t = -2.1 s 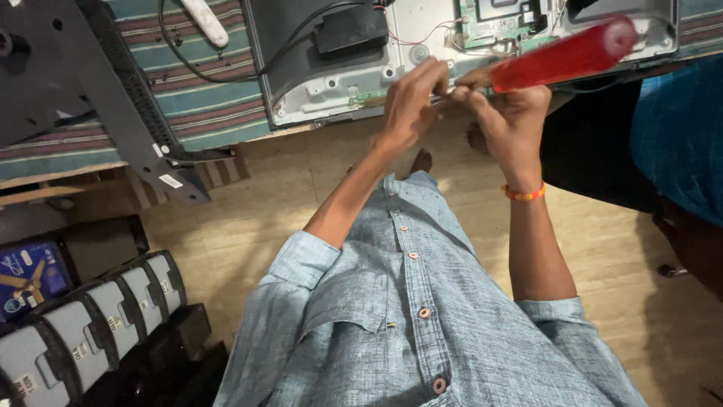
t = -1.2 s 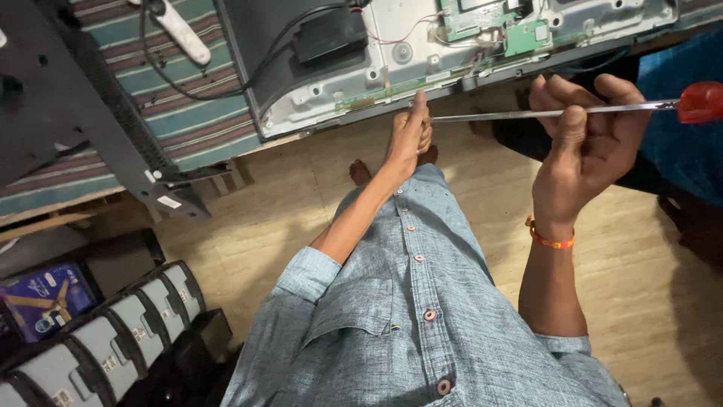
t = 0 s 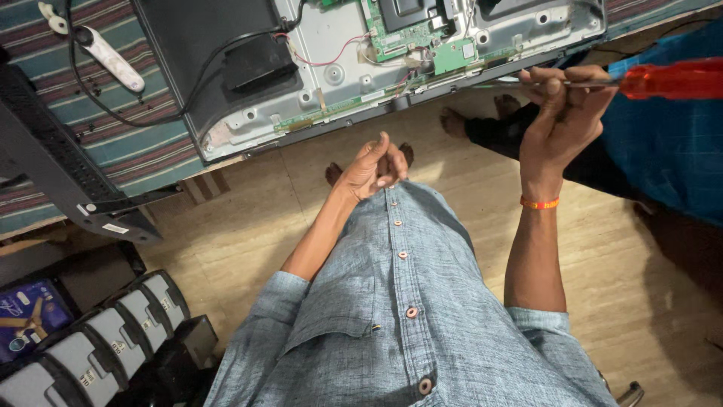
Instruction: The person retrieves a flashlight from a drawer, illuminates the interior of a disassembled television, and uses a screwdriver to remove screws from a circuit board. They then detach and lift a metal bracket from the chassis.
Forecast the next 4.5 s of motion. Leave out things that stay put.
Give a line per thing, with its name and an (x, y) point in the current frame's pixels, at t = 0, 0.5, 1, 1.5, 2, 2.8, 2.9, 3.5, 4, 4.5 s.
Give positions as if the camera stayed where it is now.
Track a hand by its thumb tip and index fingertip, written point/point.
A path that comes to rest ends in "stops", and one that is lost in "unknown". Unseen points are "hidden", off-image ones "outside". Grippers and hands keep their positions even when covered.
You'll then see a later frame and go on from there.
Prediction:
red-handled long screwdriver: (608, 83) (603, 85) (605, 91) (596, 87) (584, 83) (600, 38) (603, 28) (599, 22) (599, 47) outside
left hand: (381, 133)/(394, 165) (388, 142)/(403, 161) (396, 142)/(407, 160) (397, 139)/(407, 157) (397, 137)/(406, 156) (472, 88)/(480, 78) (468, 90)/(474, 79) (460, 88)/(463, 81) (475, 79)/(477, 66) (507, 64)/(517, 51)
right hand: (562, 77)/(566, 77) (559, 77)/(566, 77) (558, 84)/(564, 84) (554, 81)/(568, 77) (545, 75)/(556, 75) (584, 57)/(704, 8) (583, 47)/outside (570, 63)/outside (647, 15)/outside outside

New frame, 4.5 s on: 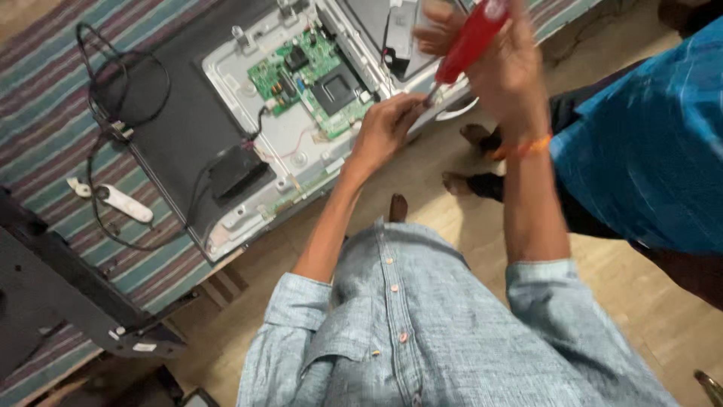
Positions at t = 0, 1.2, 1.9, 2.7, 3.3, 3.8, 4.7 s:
red-handled long screwdriver: (452, 68) (448, 91) (556, 129) (622, 54) (620, 36) (593, 34) (584, 50)
left hand: (423, 114)/(427, 102) (412, 130)/(408, 118) (385, 137)/(391, 164) (426, 141)/(432, 172) (462, 125)/(466, 133) (511, 95)/(519, 84) (525, 101)/(508, 92)
right hand: (492, 51)/outside (427, 115)/(427, 104) (523, 126)/(540, 117) (594, 62)/(608, 49) (589, 45)/(602, 38) (568, 50)/(577, 40) (560, 72)/(561, 62)

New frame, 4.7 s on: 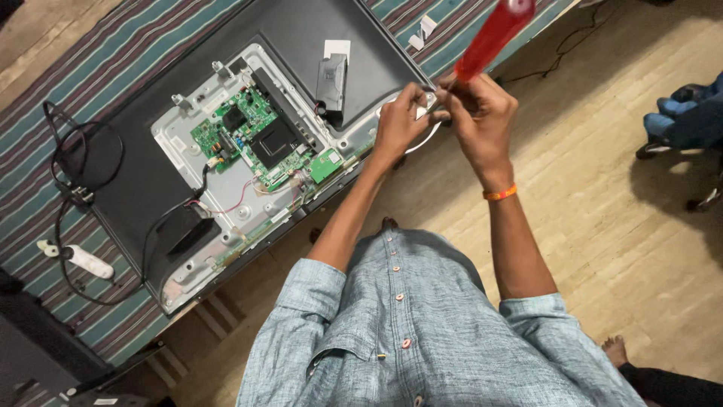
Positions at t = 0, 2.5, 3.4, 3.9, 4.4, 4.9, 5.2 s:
red-handled long screwdriver: (470, 64) hidden (403, 14) stops
long black plastic trim strip: (337, 187) (337, 187) (337, 187) (317, 189) (329, 204) (340, 213) (356, 192)
left hand: (442, 112)/(426, 104) (124, 290)/(129, 290) (192, 268)/(186, 272) (252, 245)/(241, 237) (258, 256)/(247, 252) (293, 254)/(259, 241) (314, 234)/(284, 212)

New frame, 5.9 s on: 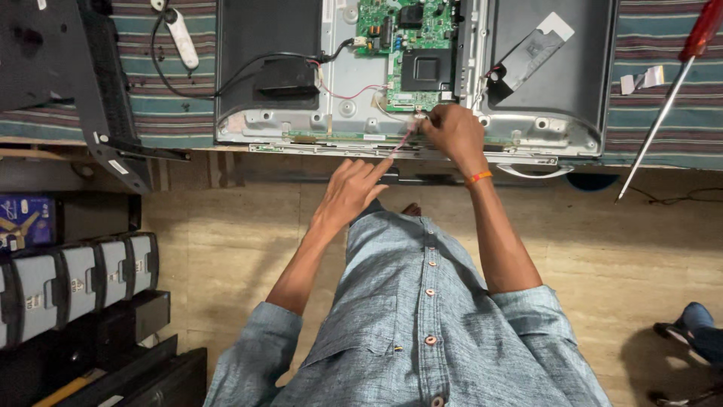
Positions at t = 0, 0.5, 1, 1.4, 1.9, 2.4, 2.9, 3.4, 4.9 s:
long black plastic trim strip: (395, 177) (375, 118) (387, 86) (407, 118) (388, 112) (387, 113) (402, 112) (327, 85) hidden
left hand: (382, 190)/(390, 156) (365, 131)/(365, 109) (381, 93)/(387, 95) (399, 129)/(406, 125) (382, 125)/(391, 127) (383, 126)/(388, 118) (393, 126)/(392, 117) (324, 93)/(330, 93) (289, 155)/(281, 151)
right hand: (421, 121)/(432, 123) (488, 127)/(487, 120) (430, 128)/(430, 132) (442, 126)/(437, 130) (429, 127)/(432, 119) (402, 130)/(407, 126) (407, 125)/(408, 126) (435, 129)/(440, 110) (620, 129)/(618, 118)

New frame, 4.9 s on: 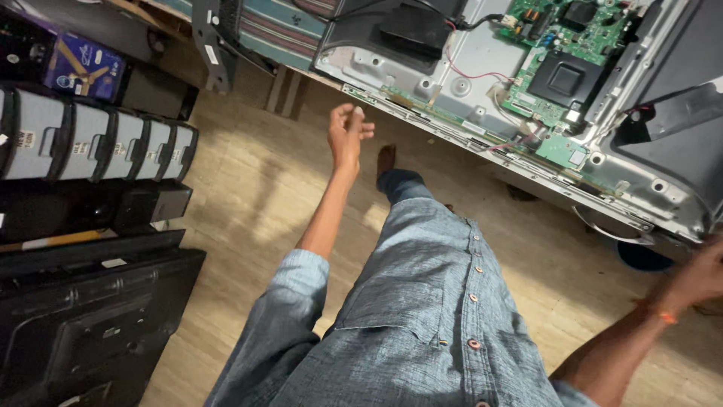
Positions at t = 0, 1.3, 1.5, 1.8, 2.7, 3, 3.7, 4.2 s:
left hand: (359, 111)/(353, 104) (343, 90)/(342, 92) (341, 90)/(341, 92) (352, 85)/(341, 92) (351, 87)/(346, 97) (359, 89)/(351, 97) (352, 91)/(351, 99) (353, 93)/(352, 98)
right hand: (698, 227)/(701, 215) (565, 194)/(571, 200) (564, 195)/(570, 202) (586, 211)/(594, 222) (606, 209)/(597, 219) (614, 211)/(609, 222) (528, 188)/(525, 195) (513, 177)/(521, 184)

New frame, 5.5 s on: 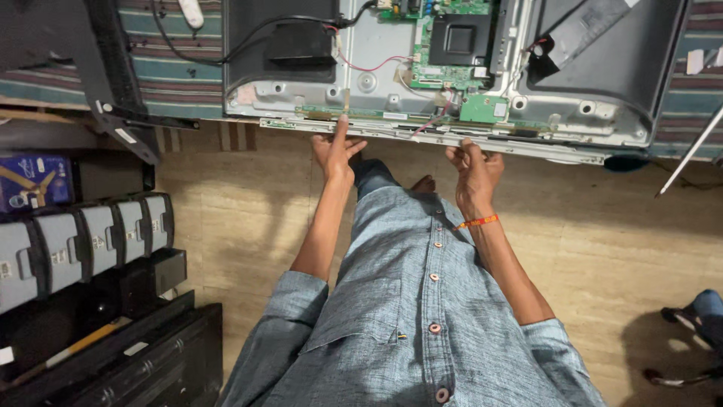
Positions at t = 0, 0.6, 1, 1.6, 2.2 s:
left hand: (344, 119)/(337, 123) (348, 117)/(339, 113) (347, 115)/(337, 109) (368, 117)/(364, 117) (363, 123)/(363, 123)
right hand: (468, 141)/(475, 141) (471, 137)/(484, 132) (473, 134)/(479, 131) (415, 129)/(426, 127) (419, 137)/(427, 136)

